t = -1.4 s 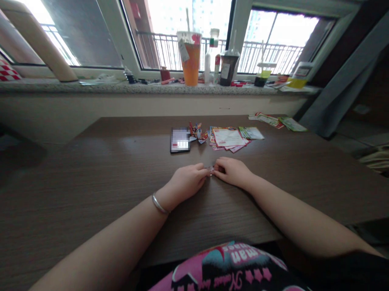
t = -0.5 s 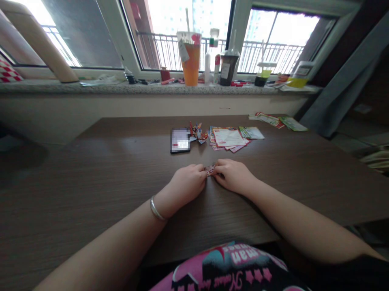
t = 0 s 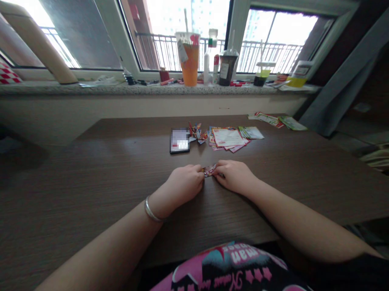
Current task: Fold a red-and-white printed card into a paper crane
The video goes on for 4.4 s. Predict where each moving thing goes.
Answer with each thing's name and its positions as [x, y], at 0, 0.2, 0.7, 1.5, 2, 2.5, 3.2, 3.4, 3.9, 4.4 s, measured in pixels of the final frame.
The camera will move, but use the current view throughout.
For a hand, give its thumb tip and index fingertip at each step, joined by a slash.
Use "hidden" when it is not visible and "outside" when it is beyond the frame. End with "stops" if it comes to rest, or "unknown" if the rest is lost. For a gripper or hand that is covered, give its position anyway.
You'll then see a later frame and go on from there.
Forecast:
left hand: [201, 178]/[200, 181] [201, 179]/[200, 181] [201, 179]/[203, 181] [202, 178]/[204, 177] [205, 178]/[205, 177] [204, 177]/[205, 176] [205, 177]/[207, 175] stops

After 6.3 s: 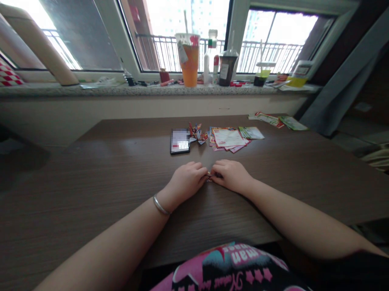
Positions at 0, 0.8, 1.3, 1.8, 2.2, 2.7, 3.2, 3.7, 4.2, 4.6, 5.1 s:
left hand: [207, 176]/[203, 178] [204, 176]/[200, 177] [203, 174]/[200, 177] [203, 175]/[200, 177] [203, 175]/[201, 177] [198, 174]/[202, 174] [204, 175]/[207, 177] [207, 177]/[210, 179] [208, 180]/[208, 183] stops
right hand: [211, 177]/[215, 176] [214, 175]/[216, 175] [214, 174]/[218, 175] [218, 174]/[220, 175] [219, 174]/[221, 174] [218, 173]/[215, 170] [216, 174]/[214, 174] [217, 173]/[215, 174] [215, 175]/[213, 176] [214, 179]/[214, 178] [215, 179]/[214, 180]

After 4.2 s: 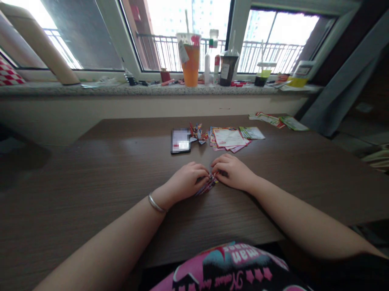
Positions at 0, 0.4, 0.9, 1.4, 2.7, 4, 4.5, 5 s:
left hand: [209, 180]/[209, 182] [211, 180]/[209, 182] [210, 179]/[208, 183] [208, 181]/[209, 182] [208, 181]/[212, 179] [211, 185]/[216, 180] [210, 184]/[216, 178] [211, 182]/[213, 177]

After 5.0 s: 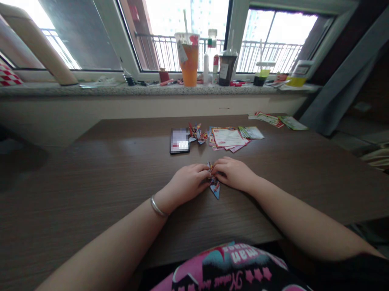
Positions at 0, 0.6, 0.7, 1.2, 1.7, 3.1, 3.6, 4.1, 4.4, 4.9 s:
left hand: [210, 183]/[212, 178] [204, 178]/[209, 175] [204, 179]/[208, 176] [203, 178]/[207, 177] [206, 183]/[209, 179] [205, 180]/[202, 179] [203, 180]/[202, 179] [206, 181]/[203, 181] [206, 177]/[205, 178] [205, 176]/[204, 178]

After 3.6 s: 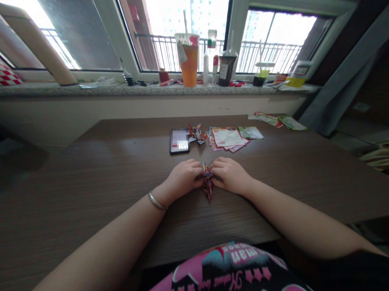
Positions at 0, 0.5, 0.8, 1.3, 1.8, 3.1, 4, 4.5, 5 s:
left hand: [203, 179]/[201, 179] [205, 180]/[202, 180] [205, 177]/[204, 178] [205, 176]/[203, 177] [206, 175]/[201, 177] [205, 173]/[203, 168] [205, 174]/[204, 172] [205, 173]/[206, 171] [204, 172]/[204, 166]
right hand: [211, 179]/[212, 177] [212, 180]/[214, 178] [212, 179]/[214, 178] [212, 176]/[217, 179] [209, 171]/[215, 175] [208, 170]/[213, 173] [207, 170]/[214, 172] [209, 173]/[212, 171] [211, 171]/[213, 169]

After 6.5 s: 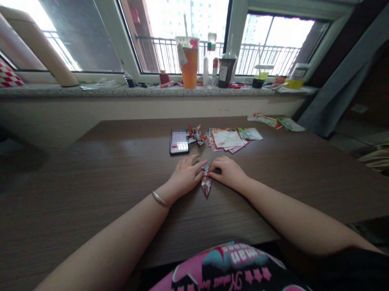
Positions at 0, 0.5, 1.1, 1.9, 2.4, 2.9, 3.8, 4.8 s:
left hand: [203, 172]/[207, 162] [205, 175]/[204, 167] [207, 178]/[205, 170] [206, 175]/[206, 171] [205, 176]/[206, 177] [206, 177]/[205, 177] [200, 174]/[205, 171] [201, 174]/[207, 171]

